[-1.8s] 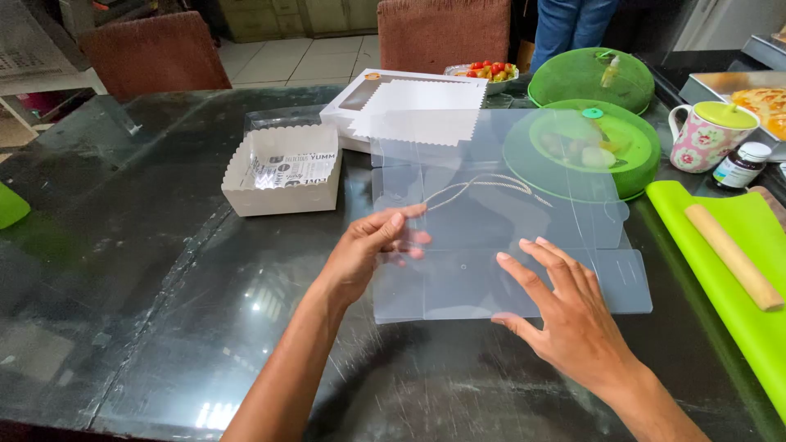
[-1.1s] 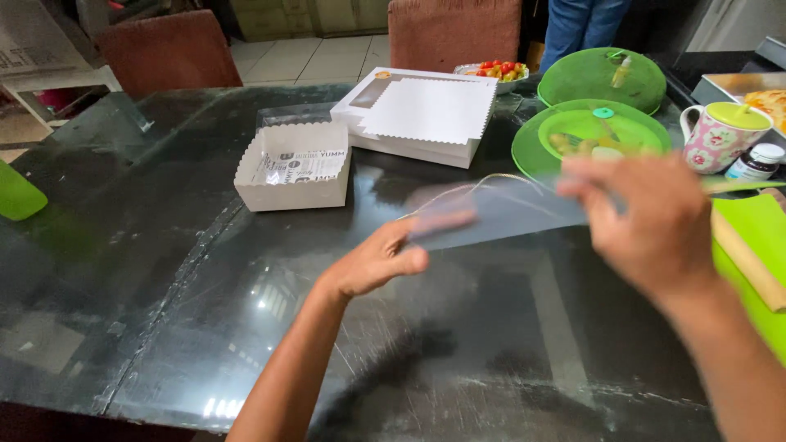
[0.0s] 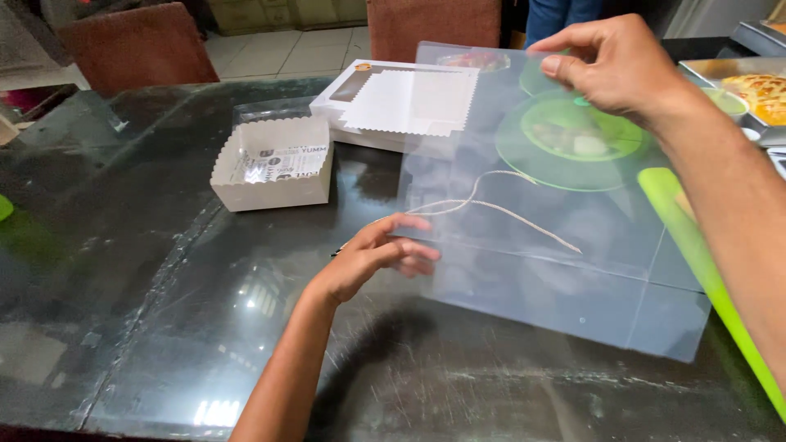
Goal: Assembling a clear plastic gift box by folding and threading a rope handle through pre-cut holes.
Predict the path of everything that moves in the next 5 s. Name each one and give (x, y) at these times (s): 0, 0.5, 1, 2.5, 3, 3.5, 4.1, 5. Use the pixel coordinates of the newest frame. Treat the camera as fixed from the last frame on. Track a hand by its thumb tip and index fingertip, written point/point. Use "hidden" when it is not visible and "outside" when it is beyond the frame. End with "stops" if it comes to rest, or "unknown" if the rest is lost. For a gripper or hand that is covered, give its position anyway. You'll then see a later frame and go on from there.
clear plastic gift box sheet: (553, 199) (538, 218) (509, 245) (541, 151) (535, 124) (487, 179) (442, 232) (437, 237)
left hand: (407, 244)/(426, 227) (423, 259)/(432, 224) (429, 283)/(444, 246) (409, 209)/(429, 151) (380, 209)/(420, 185) (411, 261)/(406, 196) (433, 292)/(423, 256) (457, 327)/(471, 289)
right hand: (544, 66)/(534, 58) (515, 97)/(513, 66) (429, 267)/(426, 246) (483, 66)/(458, 39) unknown

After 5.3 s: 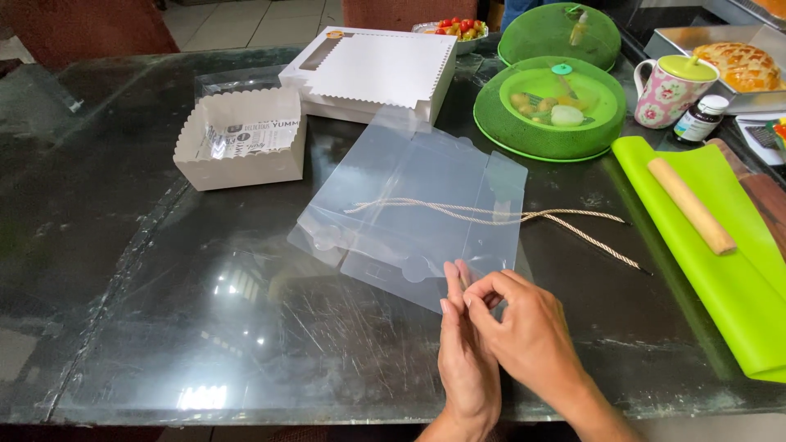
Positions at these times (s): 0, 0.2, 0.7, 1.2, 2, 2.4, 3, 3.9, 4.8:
clear plastic gift box sheet: (418, 211) (415, 224) (436, 242) (445, 241) (385, 225) (386, 224) (435, 241) (480, 253) (469, 244)
thin translucent protective film: hidden hidden hidden hidden (391, 207) (387, 205) (448, 234) (473, 235) (479, 205)
left hand: (442, 303)/(454, 266) (446, 303)/(449, 266) (473, 285)/(482, 274) (480, 282)/(468, 250) (449, 285)/(427, 244) (453, 287)/(429, 239) (408, 246)/(396, 217) (423, 275)/(400, 229) (409, 240)/(407, 228)
right hand: (467, 295)/(476, 294) (482, 290)/(486, 289) (517, 289)/(511, 294) (543, 244)/(534, 246) (467, 290)/(495, 277) (486, 266)/(482, 244) (489, 266)/(481, 253) (492, 195)/(488, 183) (451, 165)/(451, 168)

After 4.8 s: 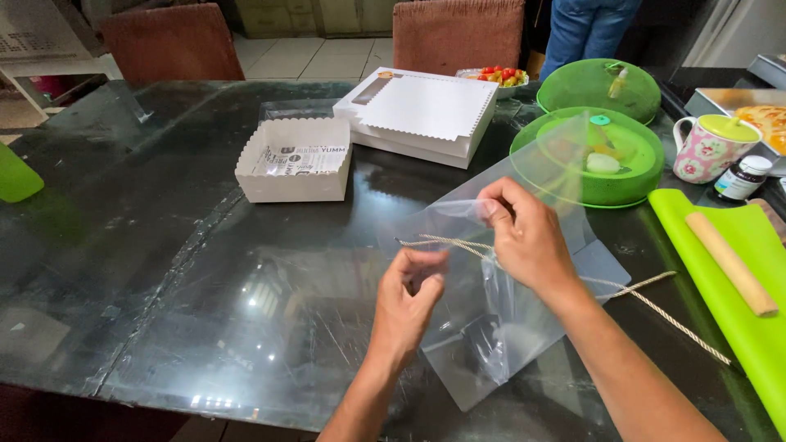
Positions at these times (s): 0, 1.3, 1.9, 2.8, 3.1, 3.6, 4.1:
clear plastic gift box sheet: (497, 276) (484, 274) (441, 247) (451, 250) (487, 221) (466, 280) (431, 270)
thin translucent protective film: (510, 239) (541, 214) (536, 203) (537, 234) (532, 210) (535, 241) (604, 212)
left hand: (440, 266)/(439, 255) (428, 264)/(439, 235) (377, 256)/(384, 227) (325, 255)/(309, 234) (451, 207)/(413, 144) (399, 207)/(403, 201) (338, 224)/(349, 209)
right hand: (486, 200)/(485, 203) (610, 96)/(609, 102) (660, 106)/(670, 94) (547, 100)/(591, 88) (465, 119)/(505, 81) (533, 89)/(526, 82) (684, 96)/(679, 99)

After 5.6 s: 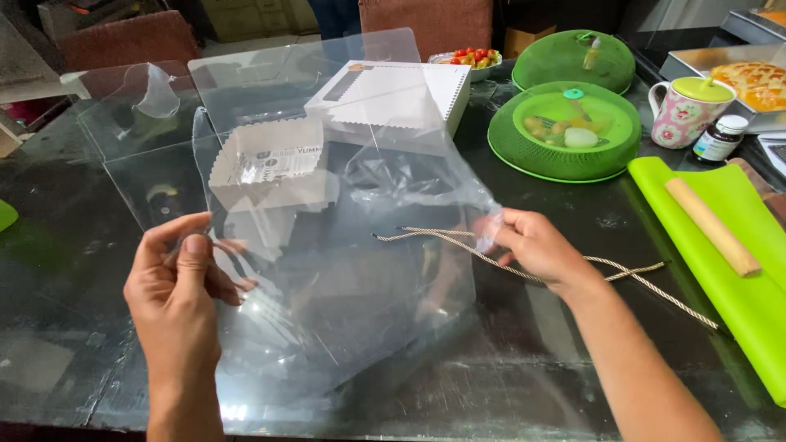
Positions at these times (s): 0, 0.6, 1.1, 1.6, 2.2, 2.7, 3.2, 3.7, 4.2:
clear plastic gift box sheet: (295, 215) (315, 252) (324, 269) (426, 158) (435, 221) (300, 257) (296, 257) (332, 272) (363, 143)
thin translucent protective film: (381, 239) (364, 246) (389, 256) (513, 130) (498, 223) (603, 148) (568, 183) (509, 241) (494, 147)
left hand: (194, 235)/(202, 221) (208, 252)/(219, 238) (214, 253)/(228, 241) (315, 220)/(277, 175) (299, 203)/(335, 167) (195, 235)/(223, 209) (170, 266)/(195, 237) (202, 270)/(235, 239) (296, 274)/(276, 193)
right hand: (493, 228)/(483, 221) (447, 182)/(460, 150) (507, 169)/(457, 179) (556, 74)/(546, 80) (510, 125)/(497, 131) (701, 76)/(687, 82) unknown

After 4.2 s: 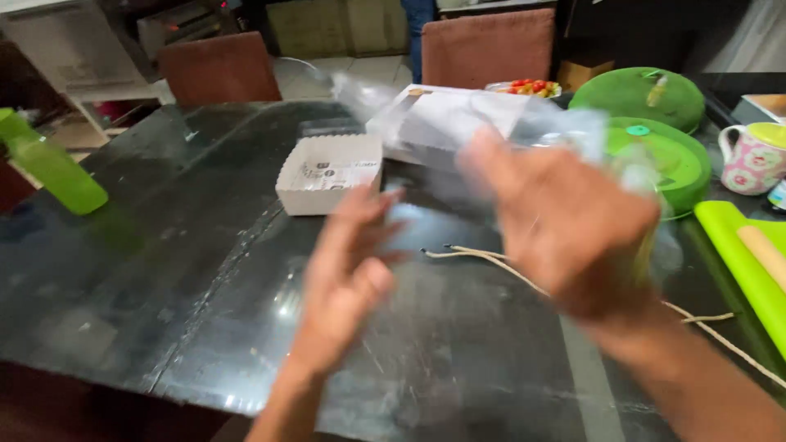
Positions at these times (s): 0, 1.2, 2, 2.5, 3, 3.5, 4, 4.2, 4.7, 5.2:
clear plastic gift box sheet: (454, 147) (484, 246) (485, 269) (485, 272) (479, 268) (448, 274) (437, 273) (439, 261) (450, 167) (506, 253)
thin translucent protective film: (577, 160) (525, 260) (502, 249) (501, 248) (496, 240) (600, 250) (634, 235) stops
left hand: (378, 256)/(361, 186) (457, 300)/(447, 251) (424, 299)/(432, 274) (429, 300)/(435, 273) (435, 300)/(438, 266) (383, 306)/(384, 285) (357, 305)/(361, 285) (348, 295)/(361, 278) (367, 213)/(285, 160) (359, 171)/(393, 159)
right hand: (503, 167)/(489, 133) (465, 246)/(467, 239) (461, 282)/(437, 268) (464, 295)/(437, 282) (465, 287)/(449, 265) (620, 268)/(616, 219) (568, 293)/(570, 265) (545, 317)/(542, 298) (629, 106)/(624, 118) (565, 122)/(571, 106)

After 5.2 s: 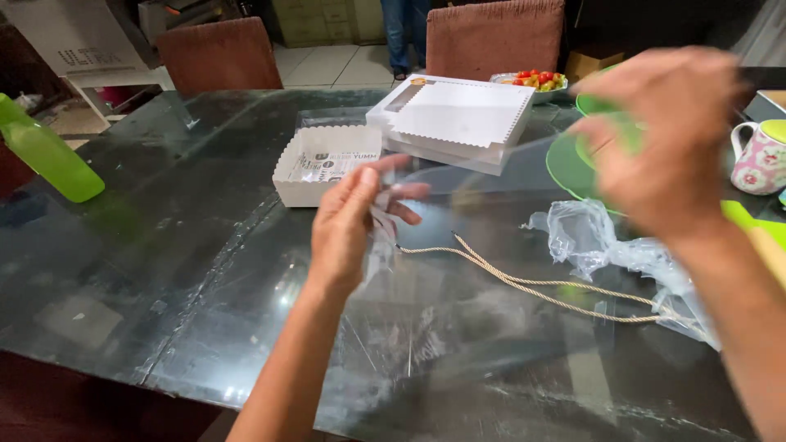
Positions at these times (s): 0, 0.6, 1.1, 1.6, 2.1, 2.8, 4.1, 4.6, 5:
clear plastic gift box sheet: (516, 258) (523, 259) (521, 273) (512, 294) (451, 322) (376, 320) (402, 311) stops
thin translucent protective film: (620, 255) (620, 255) (620, 255) (620, 255) (620, 255) (661, 246) (573, 279) (548, 243) (569, 263)
left hand: (368, 170)/(403, 158) (405, 185)/(439, 168) (407, 193)/(436, 172) (397, 232)/(406, 209) (340, 251)/(350, 235) (295, 259)/(288, 245) (514, 230)/(530, 246) (496, 245)/(522, 245) (532, 256)/(542, 248)
right hand: (581, 124)/(589, 107) (454, 213)/(450, 200) (446, 219)/(443, 210) (535, 180)/(539, 182) (656, 227)/(661, 219) (701, 258)/(670, 232) (644, 299)/(651, 300) (534, 266)/(536, 258) (553, 277)/(531, 244)

